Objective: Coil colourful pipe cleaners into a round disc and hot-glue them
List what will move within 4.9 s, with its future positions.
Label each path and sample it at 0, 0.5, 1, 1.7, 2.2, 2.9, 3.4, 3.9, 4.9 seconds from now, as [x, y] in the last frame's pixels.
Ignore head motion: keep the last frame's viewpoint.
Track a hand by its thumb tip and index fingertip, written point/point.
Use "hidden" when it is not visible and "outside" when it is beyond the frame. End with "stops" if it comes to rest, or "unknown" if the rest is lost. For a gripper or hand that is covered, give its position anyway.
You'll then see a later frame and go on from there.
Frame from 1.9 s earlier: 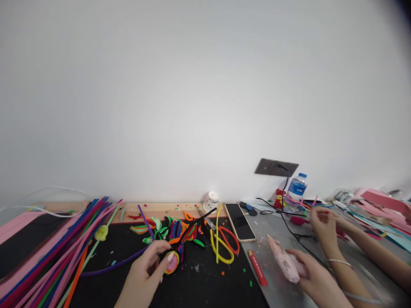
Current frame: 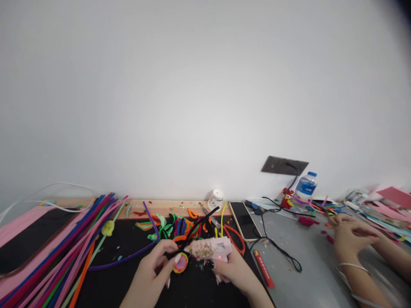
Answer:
colourful coiled pipe cleaner disc with black tail: [180, 263] [180, 262] [179, 260] [178, 258] [177, 256] [175, 253] [175, 253] [177, 257] [180, 262]
left hand: [179, 254]/[178, 252] [179, 253]/[177, 252] [177, 253]/[175, 252] [174, 252]/[172, 249] [174, 250]/[170, 247] [172, 245]/[166, 241] [172, 245]/[167, 241] [176, 249]/[171, 246] [179, 253]/[176, 252]
right hand: [208, 264]/[206, 249] [208, 263]/[206, 250] [211, 262]/[211, 247] [211, 263]/[212, 249] [211, 264]/[213, 250] [210, 267]/[212, 255] [210, 266]/[210, 256] [212, 263]/[211, 251] [213, 264]/[212, 252]

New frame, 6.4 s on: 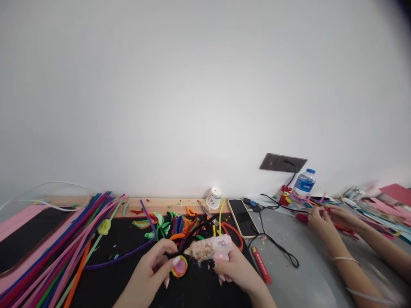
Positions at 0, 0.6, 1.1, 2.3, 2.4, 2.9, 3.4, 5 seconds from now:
colourful coiled pipe cleaner disc with black tail: [180, 266] [178, 262] [175, 258] [172, 250] [172, 250] [170, 248] stops
left hand: [178, 256]/[177, 255] [176, 252]/[174, 250] [174, 248]/[171, 245] [171, 242]/[165, 239] stops
right hand: [209, 263]/[207, 252] [211, 261]/[210, 250] [211, 262]/[209, 249] [208, 266]/[207, 260] [208, 266]/[207, 260] [206, 269]/[203, 261] [205, 268]/[199, 255] [205, 260]/[200, 252]

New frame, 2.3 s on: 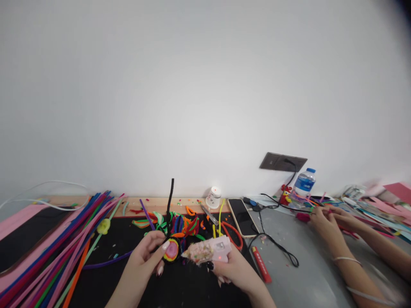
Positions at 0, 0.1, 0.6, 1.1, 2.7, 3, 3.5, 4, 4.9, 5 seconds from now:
colourful coiled pipe cleaner disc with black tail: [171, 250] [171, 250] [170, 247] [170, 246] [171, 245] [171, 243] stops
right hand: [208, 265]/[207, 260] [207, 265]/[207, 260] [205, 268]/[202, 261] [205, 268]/[198, 255] [205, 260]/[199, 252] [204, 261]/[200, 249] [206, 262]/[201, 245] [206, 262]/[201, 246] [207, 258]/[203, 241] [207, 258]/[204, 241]

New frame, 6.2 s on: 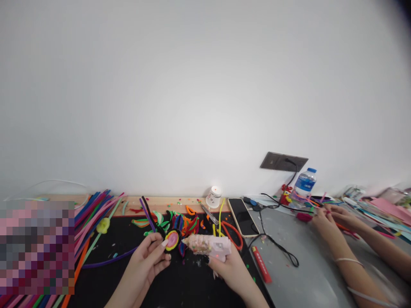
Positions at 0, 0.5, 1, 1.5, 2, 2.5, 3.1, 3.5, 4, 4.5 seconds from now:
colourful coiled pipe cleaner disc with black tail: [171, 240] [173, 244] [175, 247] [176, 254] [177, 260] [178, 269] [179, 277] [178, 274] [179, 262] [178, 262]
pink hot glue gun: [211, 245] [213, 243] [213, 243] [213, 244] [214, 245] [214, 249] [212, 251] [224, 239] [273, 235] [286, 236]
left hand: [169, 242]/[162, 239] [172, 243]/[164, 240] [174, 245]/[169, 240] [176, 249]/[173, 243] [179, 251]/[175, 249] [179, 256]/[174, 261] [181, 261]/[174, 266] [179, 261]/[173, 261] [176, 254]/[172, 243] [177, 253]/[172, 242]
right hand: [206, 258]/[202, 243] [207, 257]/[204, 242] [207, 258]/[204, 241] [207, 257]/[204, 244] [207, 257]/[204, 245] [208, 263]/[211, 262] [208, 264]/[209, 260] [216, 254]/[214, 243] [273, 245]/[273, 235] [290, 247]/[290, 241]

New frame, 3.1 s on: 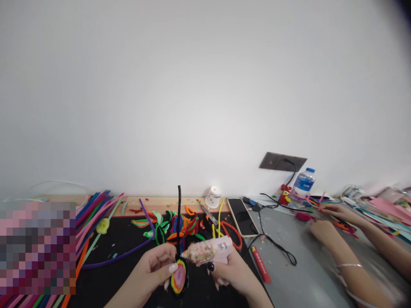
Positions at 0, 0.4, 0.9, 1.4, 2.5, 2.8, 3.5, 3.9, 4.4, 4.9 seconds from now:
colourful coiled pipe cleaner disc with black tail: [179, 276] [177, 274] [178, 262] [178, 262] [186, 288] [183, 270] [180, 260] [180, 262] [177, 255] [176, 253]
pink hot glue gun: [211, 251] [224, 240] [273, 235] [286, 236] [295, 250] stops
left hand: [181, 261]/[174, 266] [179, 261]/[173, 261] [175, 254]/[171, 243] [176, 253]/[172, 242] [186, 273]/[182, 266] [181, 260]/[178, 251] [174, 253]/[175, 243] [174, 254]/[177, 246] [171, 249]/[174, 240] [170, 248]/[173, 239]
right hand: [207, 264]/[208, 260] [215, 254]/[213, 243] [272, 245]/[272, 234] [288, 246]/[289, 241] [192, 225]/[186, 231] [209, 226]/[203, 230] [211, 234]/[209, 236] [211, 231]/[209, 233] [208, 234]/[204, 236] [207, 237]/[205, 241]

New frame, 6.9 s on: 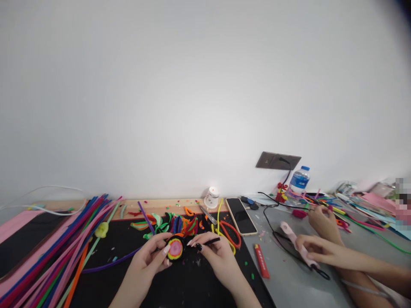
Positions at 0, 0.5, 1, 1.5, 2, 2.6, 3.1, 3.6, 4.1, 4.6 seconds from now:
colourful coiled pipe cleaner disc with black tail: [175, 249] [177, 250] [179, 251] [178, 254] [178, 257] [176, 253] [176, 251] [173, 247] stops
left hand: [172, 246]/[172, 237] [173, 247]/[173, 235] [176, 250]/[176, 239] [178, 251]/[174, 242] [179, 255]/[179, 242] [176, 252]/[175, 241] [177, 250]/[173, 239] [176, 248]/[170, 236] [175, 247]/[168, 235] [173, 247]/[167, 234]
right hand: [199, 244]/[196, 247] [199, 244]/[195, 247] [199, 243]/[197, 247] [197, 245]/[195, 250] [195, 246]/[194, 251] [194, 250]/[196, 252] [192, 256]/[191, 255] stops

